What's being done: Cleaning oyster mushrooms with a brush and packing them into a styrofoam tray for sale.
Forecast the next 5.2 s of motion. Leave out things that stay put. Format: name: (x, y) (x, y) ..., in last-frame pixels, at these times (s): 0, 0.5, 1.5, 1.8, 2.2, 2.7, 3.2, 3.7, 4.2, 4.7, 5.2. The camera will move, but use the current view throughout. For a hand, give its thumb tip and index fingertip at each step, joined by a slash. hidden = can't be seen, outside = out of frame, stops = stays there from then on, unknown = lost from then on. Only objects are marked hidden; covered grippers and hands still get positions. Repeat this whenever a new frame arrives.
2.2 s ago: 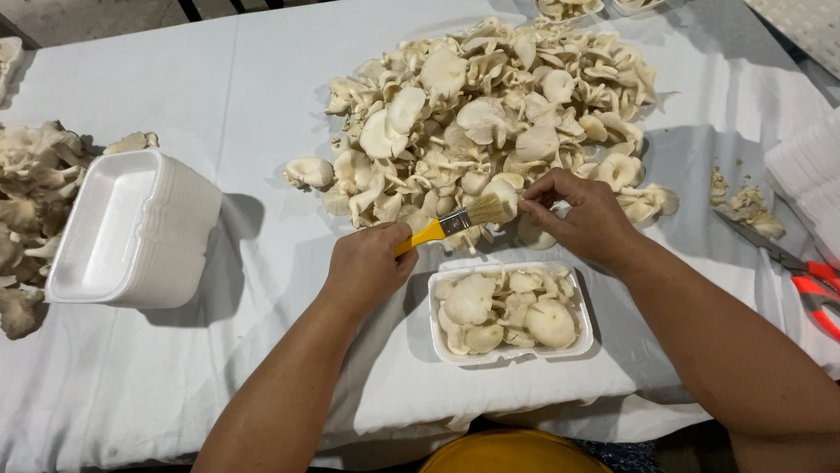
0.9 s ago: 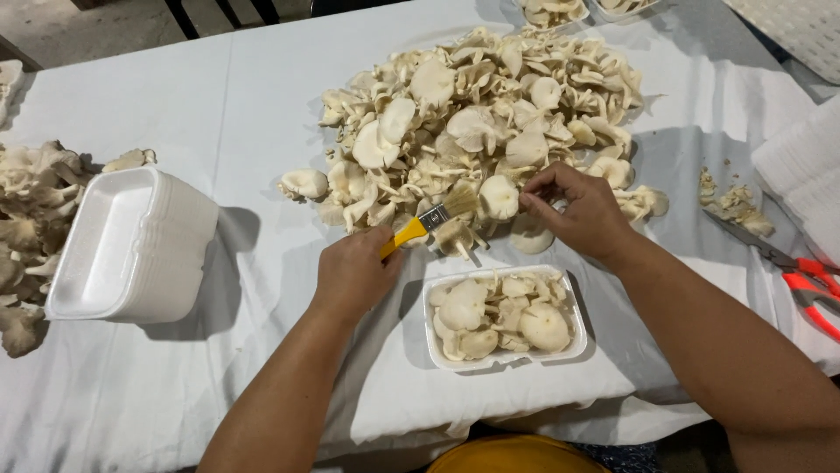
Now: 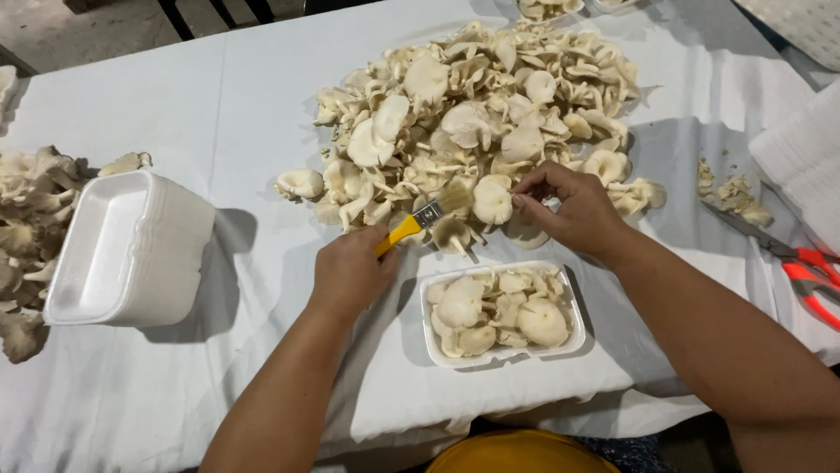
yellow-handled paintbrush: (419, 221) (423, 223) (419, 219) (412, 216) (432, 233) (420, 219) (431, 238) (429, 230) (417, 216) (425, 226) (429, 231)
small round-capped oyster mushroom: (493, 200) (491, 202) (501, 187) (502, 190) (489, 207) stops
left hand: (394, 254)/(390, 239) (397, 253)/(390, 241) (396, 249)/(392, 238) (392, 246)/(388, 235) (407, 257)/(399, 254) (396, 250)/(392, 247) (406, 259)/(397, 257) (402, 256)/(394, 252) stops
right hand: (515, 198)/(519, 191) (514, 200)/(517, 191) (534, 185)/(534, 178) (528, 189)/(528, 180) (513, 206)/(513, 199) (515, 202)/(516, 194) (515, 207)/(515, 199) (511, 215)/(509, 208) (510, 213)/(510, 207) stops

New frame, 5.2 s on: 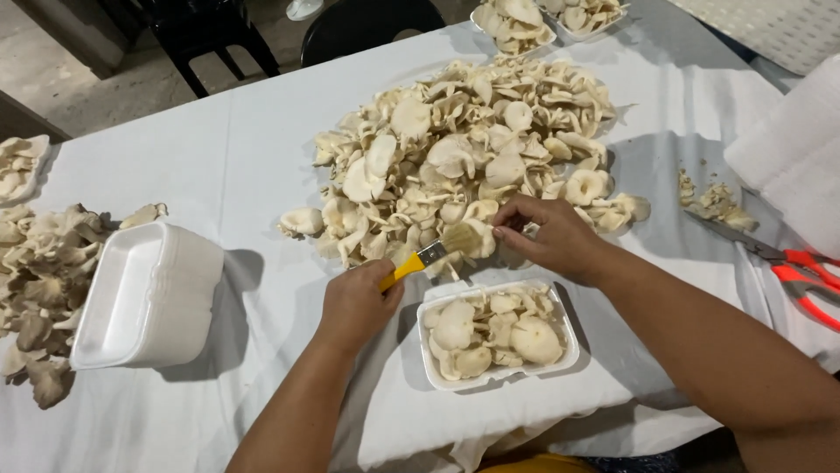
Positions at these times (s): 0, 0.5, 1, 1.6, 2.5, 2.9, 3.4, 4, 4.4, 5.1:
yellow-handled paintbrush: (423, 259) (404, 244) (423, 256) (415, 252) (428, 260) (414, 250) (410, 248) (426, 259) stops
small round-capped oyster mushroom: (478, 238) (477, 230) (478, 232) (477, 233) (477, 231) (476, 232) (477, 231) (471, 228) (478, 214) (474, 227)
left hand: (400, 287)/(392, 277) (384, 276)/(380, 268) (398, 283)/(392, 278) (394, 283)/(387, 271) (400, 286)/(396, 277) (391, 282)/(385, 269) (385, 281)/(381, 268) (400, 286)/(395, 279) stops
right hand: (499, 235)/(496, 227) (501, 227)/(501, 218) (498, 226)/(497, 219) (498, 228)/(497, 220) (497, 229)/(497, 220) (497, 227)/(497, 219) (498, 228)/(498, 219) (494, 231)/(493, 223) (500, 216)/(501, 208) (497, 227)/(496, 218)

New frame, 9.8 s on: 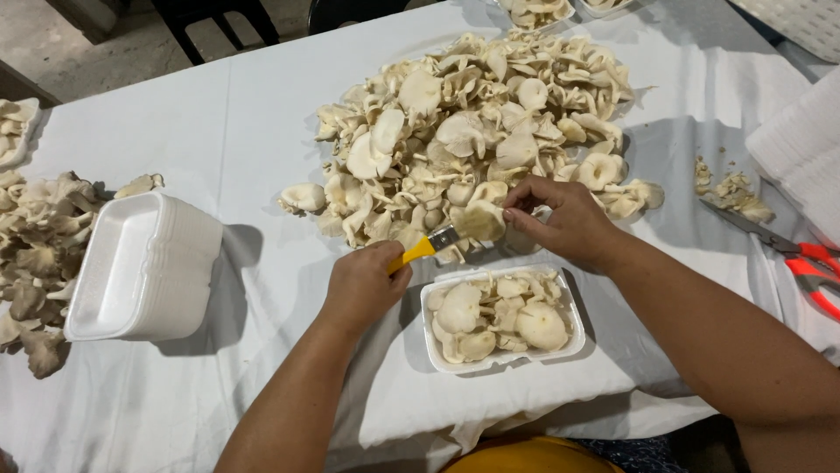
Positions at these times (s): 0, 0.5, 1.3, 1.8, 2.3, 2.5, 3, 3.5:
yellow-handled paintbrush: (433, 244) (416, 227) (422, 232) (430, 240) (434, 243) (425, 236) (423, 235) (435, 247)
small round-capped oyster mushroom: (486, 219) (489, 209) (485, 223) (485, 222) (484, 221) (488, 213) (495, 193) (490, 201)
right hand: (508, 213)/(507, 205) (512, 203)/(511, 197) (507, 220)/(506, 213) (508, 219)/(504, 211) (507, 218)/(505, 210) (508, 210)/(507, 201) (520, 193)/(520, 185) (515, 202)/(513, 193)

